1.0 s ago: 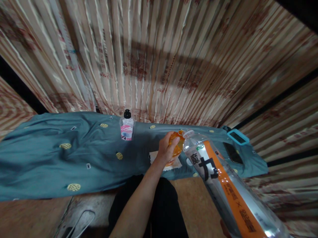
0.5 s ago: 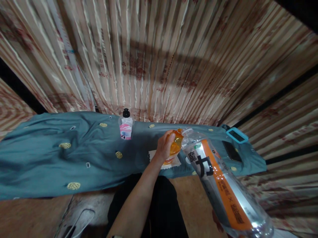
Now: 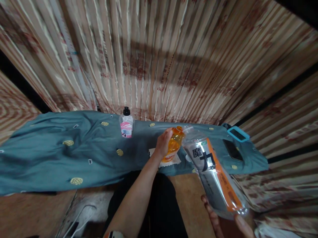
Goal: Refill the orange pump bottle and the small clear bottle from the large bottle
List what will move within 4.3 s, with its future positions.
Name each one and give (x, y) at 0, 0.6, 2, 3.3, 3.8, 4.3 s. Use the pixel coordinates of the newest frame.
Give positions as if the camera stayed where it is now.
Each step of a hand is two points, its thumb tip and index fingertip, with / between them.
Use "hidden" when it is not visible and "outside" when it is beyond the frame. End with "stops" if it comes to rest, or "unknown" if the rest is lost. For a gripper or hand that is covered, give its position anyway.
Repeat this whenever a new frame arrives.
large clear bottle with orange and silver label: hidden (207, 170) (145, 155) (133, 141) stops
orange pump head with tube: hidden hidden (203, 155) (197, 148) (234, 158) (243, 170)
left hand: (170, 130)/(176, 130) (172, 132)/(177, 131) (158, 170)/(146, 152) (139, 151)/(128, 136) (148, 166)/(142, 152) (178, 152)/(166, 135)

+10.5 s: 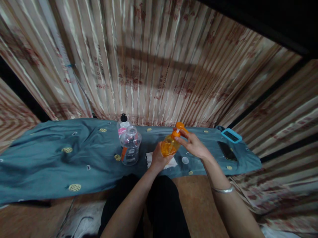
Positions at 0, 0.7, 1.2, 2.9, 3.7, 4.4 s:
orange bottle: (169, 146) (169, 146) (169, 146) (161, 144) (161, 143) (163, 147)
orange pump head with tube: (178, 130) (178, 129) (179, 130) (165, 127) (168, 127) (172, 127)
white tissue: (162, 161) (162, 161) (162, 161) (165, 161) (183, 151) (164, 143)
left hand: (175, 154)/(168, 145) (174, 154)/(168, 145) (175, 154)/(169, 145) (164, 153)/(158, 145) (165, 152)/(159, 143) (168, 156)/(164, 148)
right hand: (173, 136)/(173, 132) (171, 136)/(176, 131) (171, 136)/(175, 131) (167, 159)/(170, 157) (184, 149)/(183, 149) (165, 130)/(166, 133)

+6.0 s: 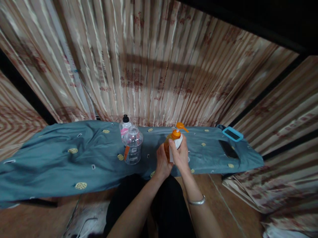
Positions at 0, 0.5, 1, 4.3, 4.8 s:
orange bottle: hidden (169, 144) hidden (165, 145) (159, 143)
orange pump head with tube: hidden (178, 128) hidden (168, 125) (161, 124)
white tissue: (176, 144) (174, 150) hidden (173, 168) (170, 162)
right hand: (171, 138)/(177, 132) (173, 129)/(172, 125) unknown

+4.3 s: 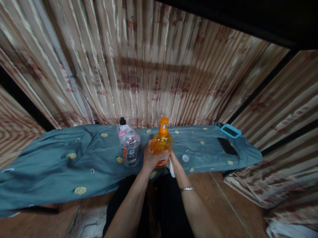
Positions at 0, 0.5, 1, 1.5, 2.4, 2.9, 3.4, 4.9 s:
orange bottle: (162, 146) (155, 145) (153, 145) (151, 144) (168, 140) (175, 133) (179, 129) (179, 127)
orange pump head with tube: (164, 126) (157, 126) (155, 126) (154, 126) (176, 124) (183, 119) (188, 115) (187, 113)
white tissue: (172, 169) (169, 163) (173, 155) (164, 160) (166, 164) (162, 154) (161, 150) (162, 154)
right hand: (162, 143)/(155, 145) (170, 150)/(167, 151) (175, 142)/(170, 143) (162, 142)/(162, 141) (167, 148)/(168, 146) unknown

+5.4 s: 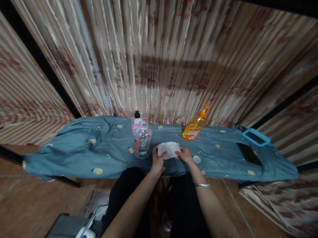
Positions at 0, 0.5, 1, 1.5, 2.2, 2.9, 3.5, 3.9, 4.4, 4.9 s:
small clear bottle with pink label: (137, 124) (137, 124) (137, 124) (151, 129) (175, 138) (172, 144) stops
black bottle cap: (137, 114) (137, 114) (137, 114) (156, 118) (188, 123) (177, 133) stops
right hand: (174, 145)/(174, 145) (177, 154)/(178, 153) (164, 127)/(165, 125) unknown

